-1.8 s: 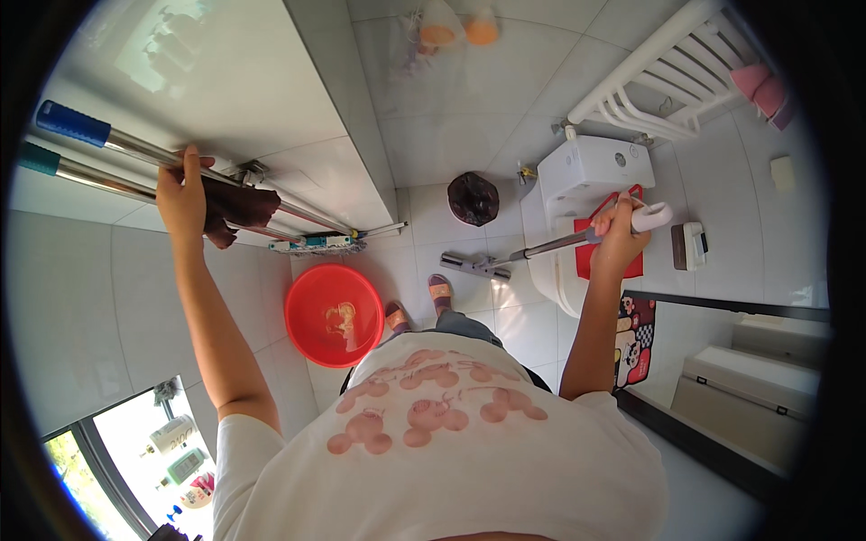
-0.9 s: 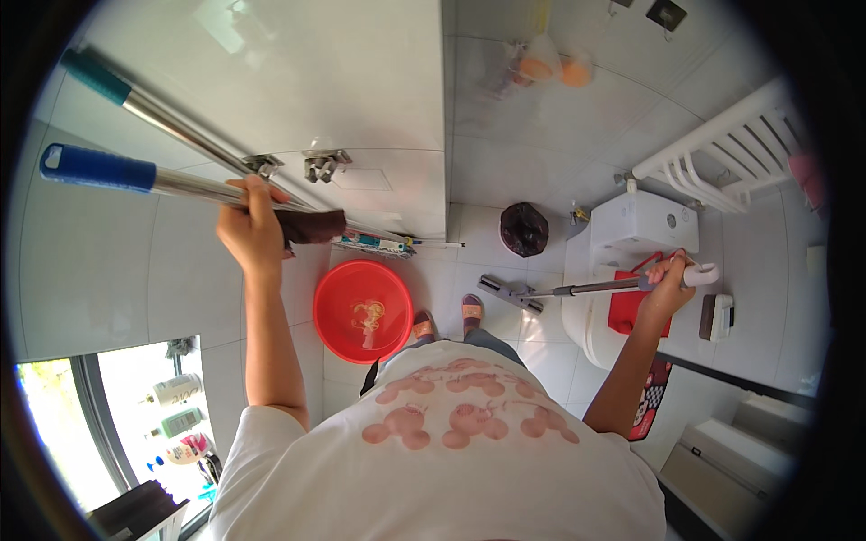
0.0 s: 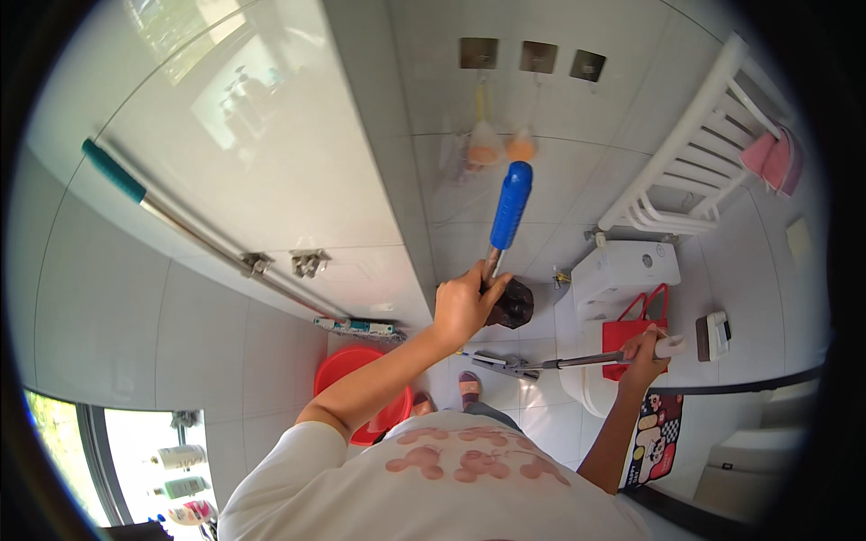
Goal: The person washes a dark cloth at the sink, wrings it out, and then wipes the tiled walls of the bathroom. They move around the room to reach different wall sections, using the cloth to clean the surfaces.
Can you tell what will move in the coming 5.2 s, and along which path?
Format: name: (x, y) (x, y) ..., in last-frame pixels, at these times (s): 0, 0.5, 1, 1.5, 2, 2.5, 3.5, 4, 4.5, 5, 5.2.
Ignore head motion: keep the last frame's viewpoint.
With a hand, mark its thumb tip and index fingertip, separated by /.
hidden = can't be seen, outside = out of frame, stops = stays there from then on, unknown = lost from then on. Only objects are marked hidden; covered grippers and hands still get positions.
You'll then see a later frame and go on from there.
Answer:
dark brown cloth: (501, 306) (472, 255) (458, 234) (451, 230) (467, 284) (296, 290) (242, 270) (283, 377) (330, 370) (458, 317) (476, 353)
blue-handled floor squeegee: (487, 277) (461, 237) (449, 225) (444, 213) (446, 230) stops
teal-handled flat mop: (230, 257) (230, 257) (230, 257) (230, 257) (230, 257) (230, 257) (224, 255) (250, 339) (293, 347) (498, 305) (533, 320)
gray-handled sponge mop: (590, 360) (599, 354) (602, 329) (605, 304) (604, 285) (604, 265) (597, 264) (607, 277) (613, 267) stops
left hand: (505, 278)/(484, 281) (470, 209)/(459, 222) (450, 188)/(441, 200) (448, 184)/(436, 194) (457, 252)/(448, 244) (254, 267)/(246, 262) (206, 235)/(203, 248) (243, 324)/(246, 346) (300, 321)/(304, 345) (501, 317)/(463, 301) (486, 316)/(457, 304)
right hand: (653, 324)/(646, 338) (682, 296)/(674, 309) (672, 259)/(667, 273) (664, 229)/(663, 238) (659, 215)/(669, 208) (661, 203)/(673, 203) (665, 206)/(678, 210) (649, 210)/(656, 203) (500, 310)/(497, 301) (463, 336)/(463, 321) (487, 354)/(496, 333)

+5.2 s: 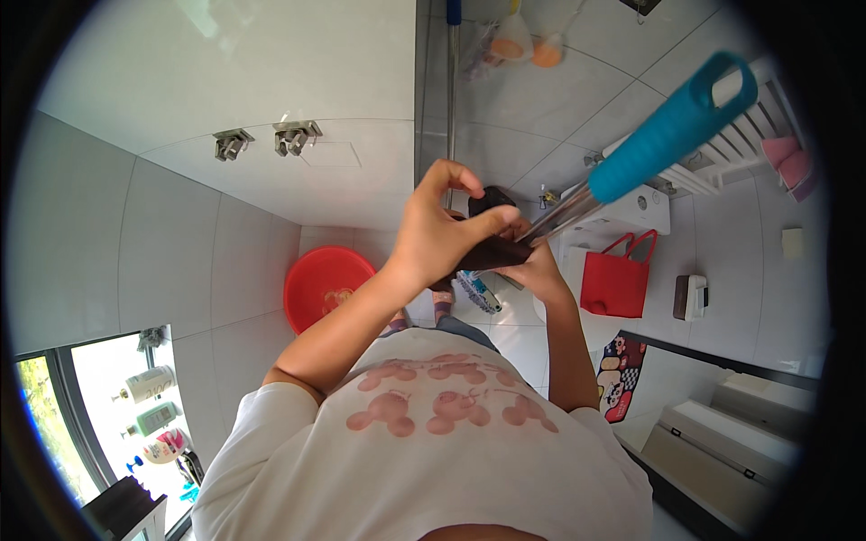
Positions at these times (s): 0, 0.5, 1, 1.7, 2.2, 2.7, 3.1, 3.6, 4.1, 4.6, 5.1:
dark brown cloth: (492, 252) (290, 235) (232, 327) (237, 335) (240, 332) (245, 329) (251, 343) (260, 297) (265, 280) (293, 271) (511, 121)
teal-handled flat mop: (537, 230) (575, 255) (563, 218) (556, 218) (546, 214) (533, 183) (535, 177) (545, 173) (561, 177) (586, 172) (586, 172)
left hand: (510, 210)/(475, 192) (249, 193)/(248, 205) (179, 309)/(184, 321) (188, 318)/(193, 329) (193, 313)/(197, 324) (192, 314)/(196, 327) (197, 333)/(204, 348) (204, 283)/(209, 297) (212, 262)/(216, 277) (262, 246)/(265, 250) (457, 124)/(468, 100)
right hand: (487, 259)/(499, 236) (527, 255)/(544, 266) (530, 223)/(539, 232) (544, 216)/(547, 213) (540, 207)/(546, 206) (524, 177)/(529, 176) (522, 177)/(526, 179) (523, 182)/(540, 174) (547, 176)/(566, 168) (466, 180)/(461, 180) (522, 123)/(505, 117)

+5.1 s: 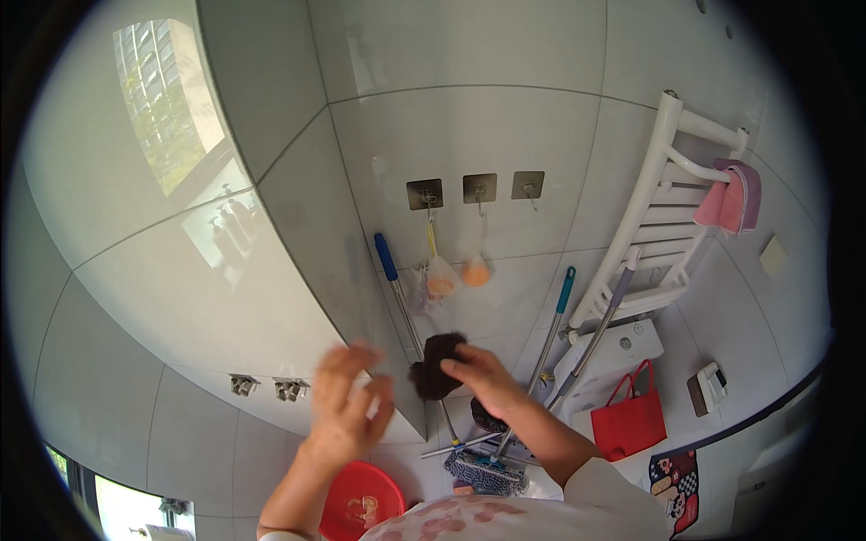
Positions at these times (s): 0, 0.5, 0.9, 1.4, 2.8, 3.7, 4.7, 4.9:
dark brown cloth: (437, 365) (511, 178) (510, 66) (506, 61) (510, 120) (490, 54) (506, 73) (492, 99)
left hand: (381, 391)/(380, 377) (325, 304)/(327, 274) (318, 325)/(334, 297) (315, 328)/(333, 306) (321, 323)/(340, 300) (326, 319)/(343, 301) (327, 323)/(345, 308) (324, 325)/(344, 310)
right hand: (443, 366)/(434, 361) (504, 189)/(511, 151) (480, 79)/(487, 50) (484, 58)/(484, 35) (498, 117)/(497, 91) (485, 32)/(481, 15) (493, 39)/(512, 29) (480, 62)/(501, 49)

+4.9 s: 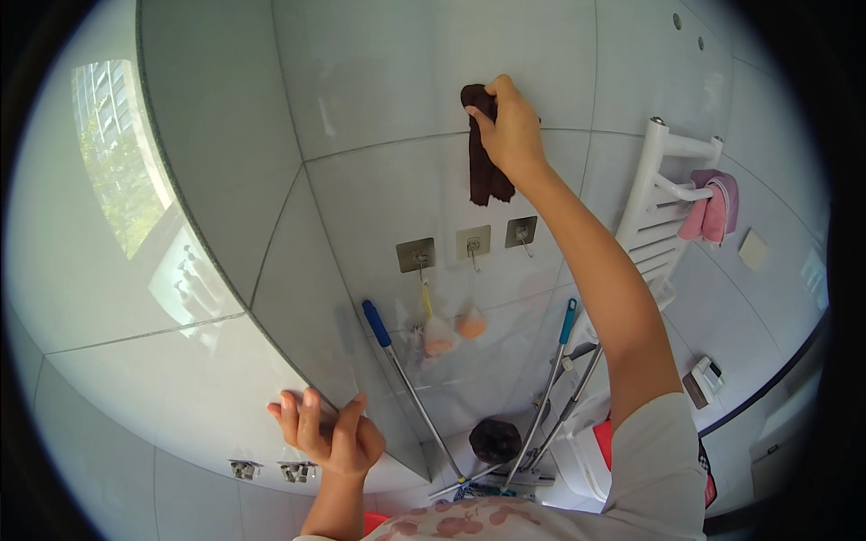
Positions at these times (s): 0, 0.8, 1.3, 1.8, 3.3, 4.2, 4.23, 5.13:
dark brown cloth: (483, 145) (500, 89) (521, 60) (494, 141) (503, 150) (502, 146) (503, 150) (495, 123)
right hand: (469, 103)/(491, 88) (488, 59)/(501, 49) (494, 62)/(494, 48) (483, 130)/(476, 113) (490, 126)/(478, 104) (499, 118)/(483, 102) (499, 124)/(484, 109) (491, 103)/(478, 88)

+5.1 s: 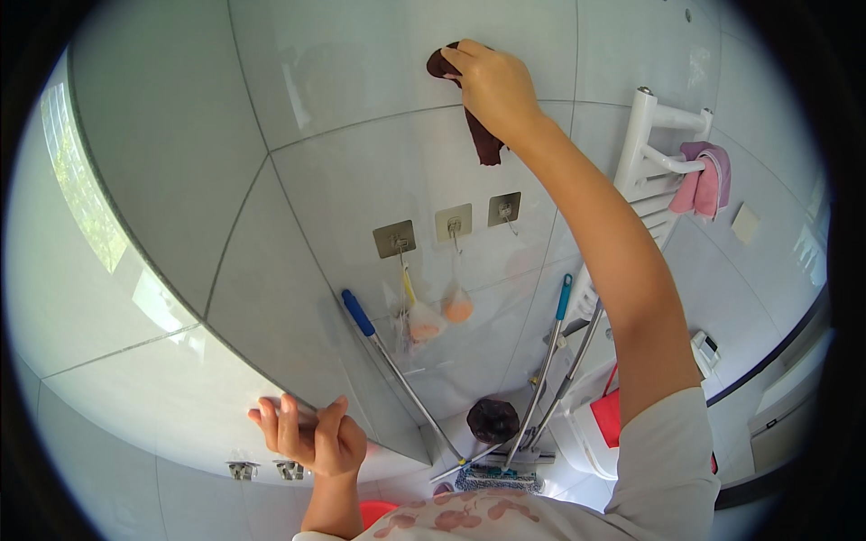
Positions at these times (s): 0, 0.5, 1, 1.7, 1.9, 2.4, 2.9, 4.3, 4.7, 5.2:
dark brown cloth: (470, 97) (466, 104) (463, 100) (463, 121) (454, 123) (326, 23) outside (301, 107) (421, 127) (478, 89)
left hand: (314, 417)/(336, 402) (316, 413)/(339, 400) (315, 414)/(338, 400) (315, 420)/(339, 404) (322, 414)/(345, 404) (332, 422)/(351, 414) (334, 422)/(353, 412) (325, 424)/(343, 413) (324, 419)/(343, 404) (320, 419)/(336, 402)
right hand: (464, 77)/(449, 61) (462, 82)/(446, 66) (458, 76)/(444, 57) (465, 101)/(450, 80) (452, 103)/(431, 78) outside outside (308, 35)/outside (443, 119)/(452, 90) (451, 109)/(449, 96)

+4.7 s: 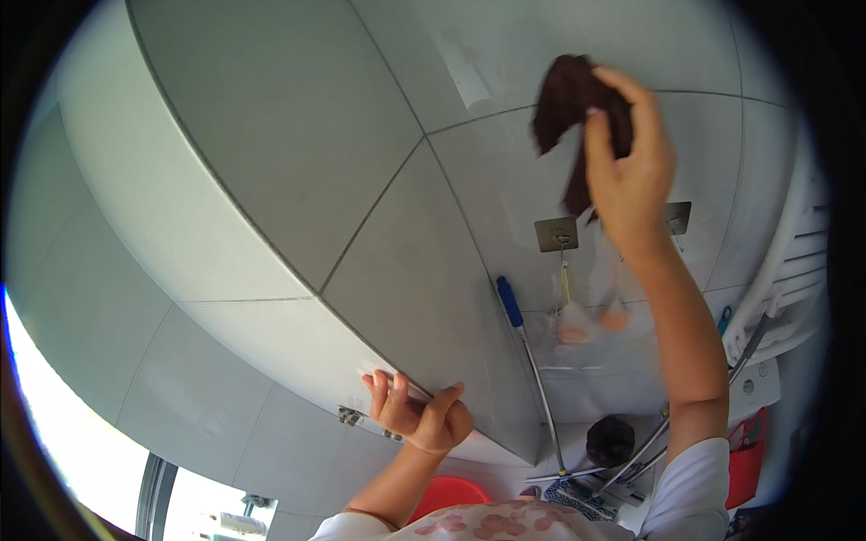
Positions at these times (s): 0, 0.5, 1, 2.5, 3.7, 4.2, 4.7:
dark brown cloth: (575, 115) (638, 74) (631, 82) (635, 72) (594, 330) (431, 498) (394, 433)
left hand: (435, 395)/(458, 387) (431, 395)/(452, 385) (434, 392)/(456, 383) (442, 395)/(462, 389) (464, 433)/(467, 426) outside outside
right hand: (599, 107)/(602, 73) (613, 96)/(608, 81) (611, 103)/(605, 90) (622, 96)/(610, 81) (626, 291)/(622, 277) (451, 480)/(428, 490) (405, 411)/(381, 413)

